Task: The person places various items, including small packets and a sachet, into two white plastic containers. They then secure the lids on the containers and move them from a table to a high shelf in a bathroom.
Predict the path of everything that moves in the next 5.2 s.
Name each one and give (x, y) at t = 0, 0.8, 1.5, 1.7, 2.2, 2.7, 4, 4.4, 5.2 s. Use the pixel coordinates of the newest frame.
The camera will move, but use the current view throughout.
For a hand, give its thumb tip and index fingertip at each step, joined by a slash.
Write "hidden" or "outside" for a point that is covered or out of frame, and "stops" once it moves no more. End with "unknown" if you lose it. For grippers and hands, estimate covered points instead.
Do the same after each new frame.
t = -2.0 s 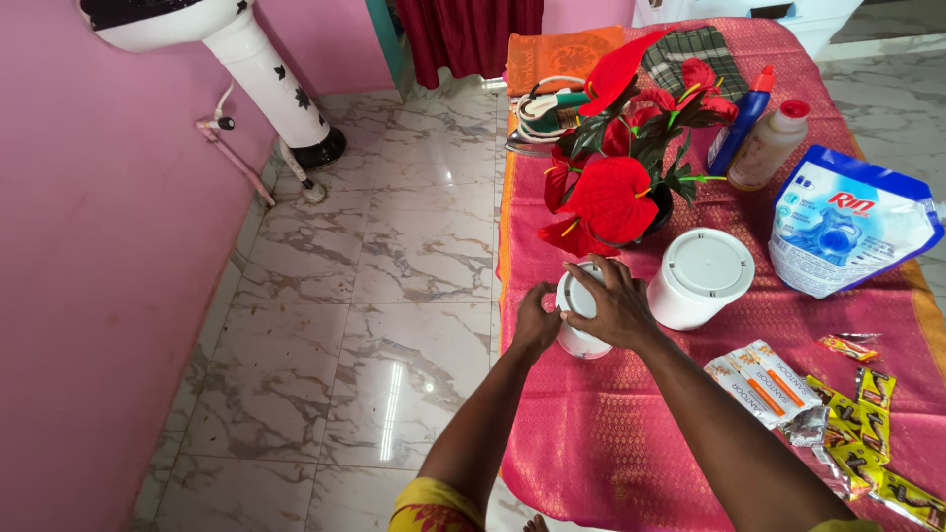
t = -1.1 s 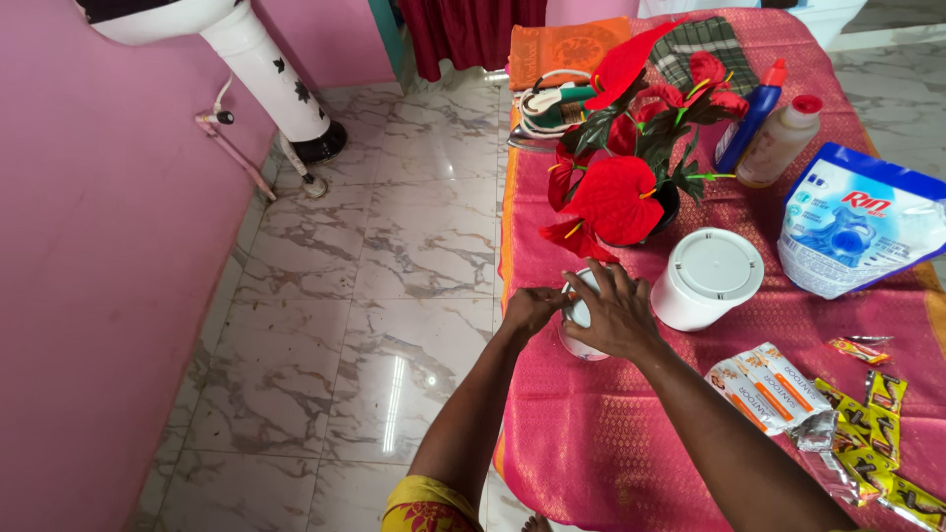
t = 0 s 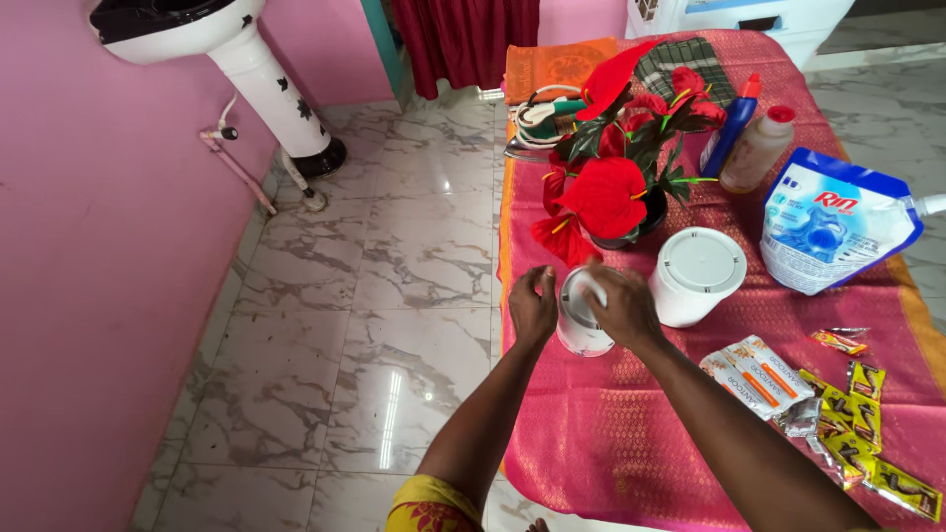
small white lidded container with pink label: (584, 315) (587, 307) (600, 307) (599, 309) (592, 312) (528, 398) hidden hidden hidden
large plain white lidded container: (695, 276) (695, 276) (698, 274) (695, 273) (690, 278) (628, 326) hidden hidden hidden
left hand: (551, 270)/(546, 268) (670, 301)/(643, 254) (623, 332)/(585, 287) (619, 331)/(589, 293) (611, 326)/(573, 293) (552, 401)/(501, 373) unknown
right hand: (576, 289)/(584, 263) (683, 240)/(732, 207) (665, 302)/(705, 254) (667, 299)/(700, 257) (668, 295)/(694, 254) (613, 340)/(635, 290) unknown

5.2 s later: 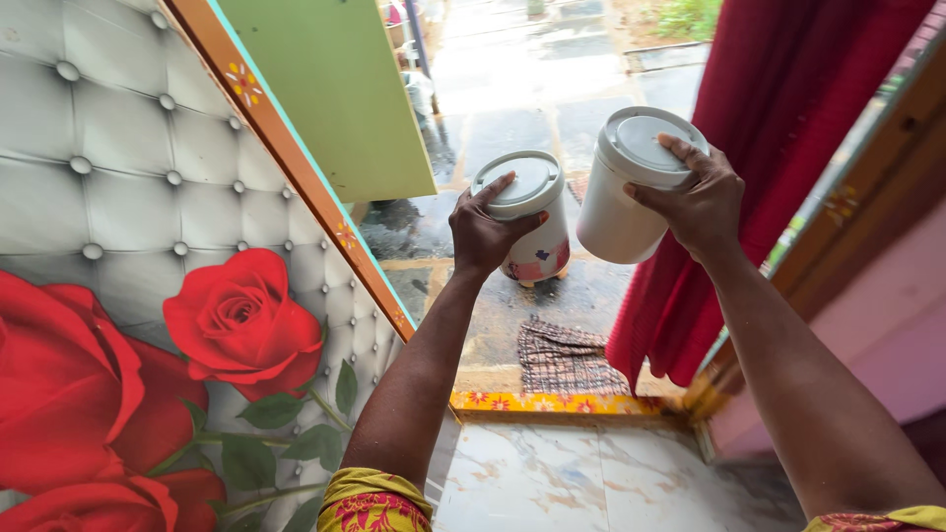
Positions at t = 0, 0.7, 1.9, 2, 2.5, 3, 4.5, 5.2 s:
small white lidded container with pink label: (525, 216) (455, 142) (346, 83) (336, 84) (285, 98) (217, 92) (61, 85) (4, 94)
large plain white lidded container: (639, 185) (526, 100) (387, 61) (374, 60) (318, 71) (246, 68) (81, 62) (23, 77)
left hand: (544, 219)/(508, 175) (473, 135)/(435, 111) (357, 76)/(327, 67) (348, 76)/(319, 68) (293, 89)/(265, 84) (226, 86)/(199, 80) (70, 81)/(40, 79) (13, 90)/outside
right hand: (629, 189)/(664, 137) (522, 106)/(530, 63) (385, 64)/(381, 35) (373, 62)/(368, 36) (315, 73)/(308, 52) (243, 70)/(238, 51) (79, 64)/(69, 49) (21, 79)/(9, 66)

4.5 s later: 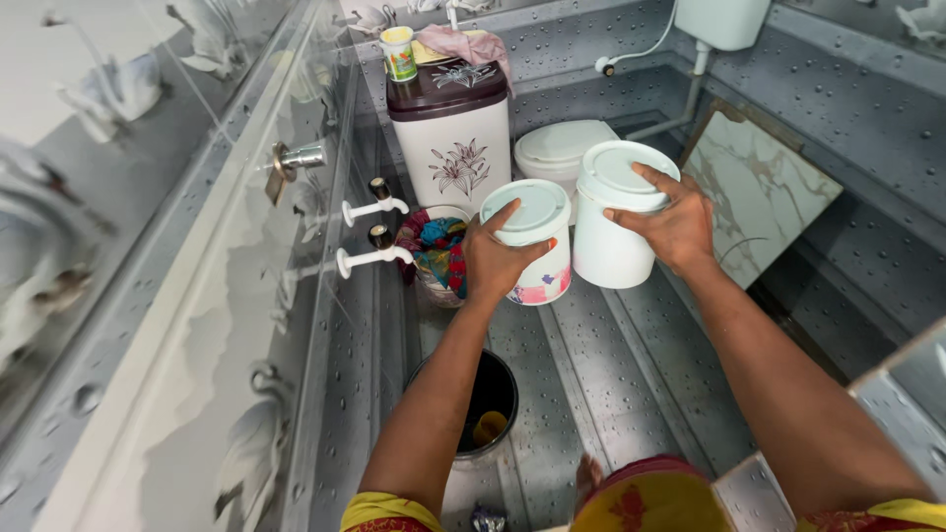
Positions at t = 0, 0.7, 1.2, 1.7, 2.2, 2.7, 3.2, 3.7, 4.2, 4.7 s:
small white lidded container with pink label: (529, 241) (519, 111) (477, 78) (445, 55) (430, 50) (427, 44) (426, 49) (423, 62) (425, 50) (425, 51)
large plain white lidded container: (622, 213) (573, 97) (526, 74) (484, 41) (458, 34) (458, 34) (459, 39) (461, 62) (463, 51) (463, 42)
pale pink cloth: (467, 47) (467, 47) (467, 47) (467, 47) (467, 47) (454, 43) (458, 48) (461, 37) (465, 43) (465, 24)
left hand: (550, 246)/(514, 202) (534, 117)/(508, 98) (488, 80)/(467, 65) (458, 57)/(436, 45) (446, 54)/(424, 42) (468, 41)/(438, 25) (472, 44)/(439, 32) (465, 53)/(433, 50) (470, 48)/(435, 23) (467, 57)/(442, 26)
right hand: (610, 217)/(637, 169) (566, 100)/(578, 67) (519, 75)/(526, 50) (479, 47)/(485, 25) (457, 45)/(455, 21) (459, 25)/(455, 17) (448, 28)/(444, 17) (458, 43)/(442, 36) (466, 46)/(457, 48) (467, 12)/(462, 9)

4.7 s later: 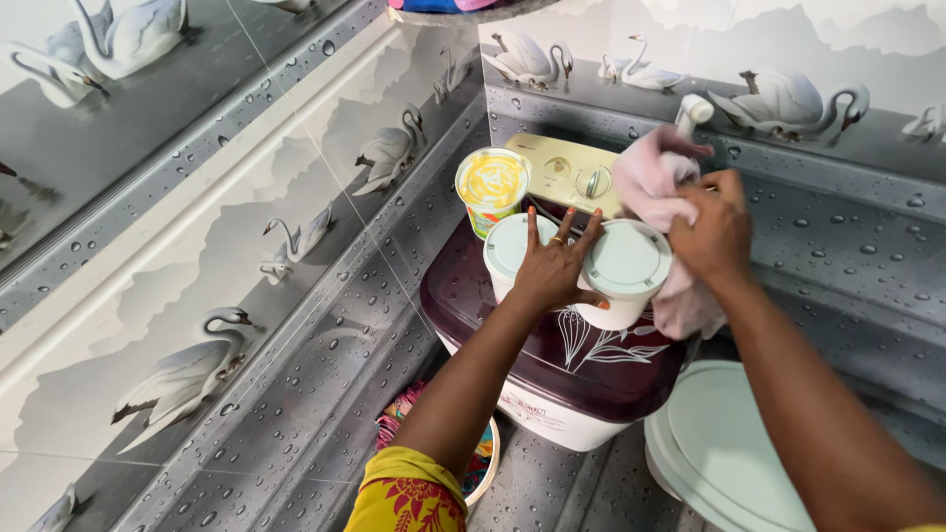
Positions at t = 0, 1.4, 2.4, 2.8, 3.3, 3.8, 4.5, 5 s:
small white lidded container with pink label: (517, 257) (521, 260) (514, 256) (519, 260) (517, 258) (525, 260) (533, 263) (537, 259)
large plain white lidded container: (622, 272) (612, 290) (621, 268) (619, 275) (620, 267) (623, 265) (622, 266) (654, 281)
pale pink cloth: (668, 214) (664, 268) (663, 202) stops
left hand: (605, 310)/(596, 214) (631, 296)/(592, 212) (610, 305)/(571, 214) (609, 315)/(579, 252) (600, 308)/(557, 223) (563, 310)/(483, 257) (559, 300)/(501, 258) (563, 304)/(495, 251)
right hand: (678, 214)/(678, 192) (608, 225)/(616, 204) (604, 233)/(581, 205) (593, 262)/(583, 218) (666, 225)/(686, 178) (593, 313)/(669, 254) (593, 306)/(666, 254) (622, 314)/(729, 256)

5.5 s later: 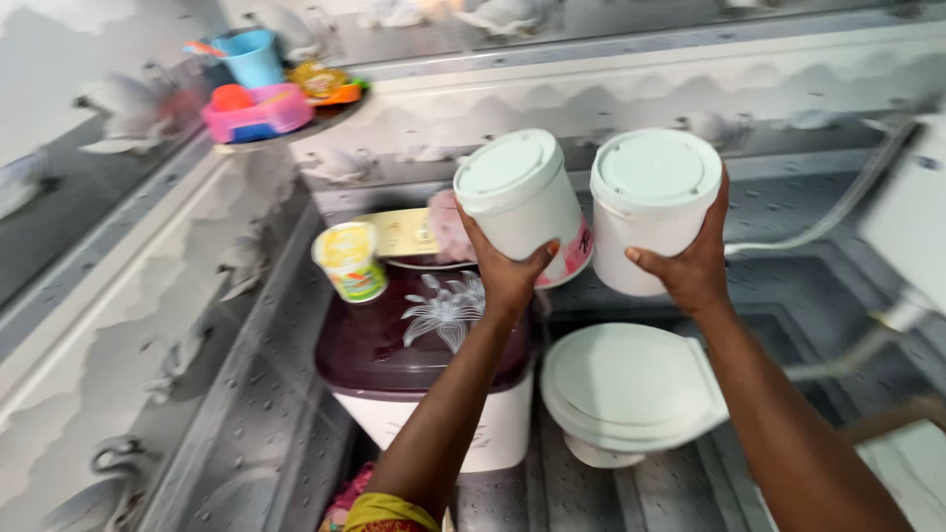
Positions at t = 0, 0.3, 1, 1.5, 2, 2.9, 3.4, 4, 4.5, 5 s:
small white lidded container with pink label: (525, 207) (743, 201) hidden hidden hidden hidden hidden hidden hidden hidden
large plain white lidded container: (652, 208) (940, 245) hidden hidden hidden hidden hidden hidden hidden hidden
left hand: (560, 244)/(460, 198) (781, 253)/(646, 155) unknown
right hand: (625, 255)/(717, 162) (860, 292)/outside unknown

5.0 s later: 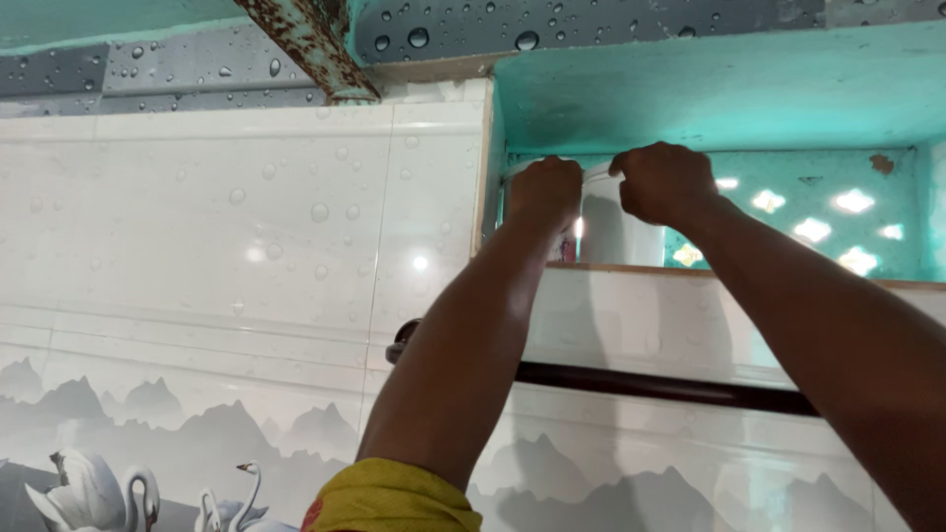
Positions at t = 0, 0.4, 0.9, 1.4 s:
small white lidded container with pink label: (550, 214) (555, 233) stops
large plain white lidded container: (621, 219) (623, 232) (638, 228) (640, 229)
left hand: (561, 208)/(560, 197) (571, 207)/(583, 162) (562, 210)/(566, 168) (551, 225)/(567, 166)
right hand: (642, 194)/(620, 177) (595, 223)/(593, 159) (636, 223)/(630, 164) (652, 212)/(642, 174)

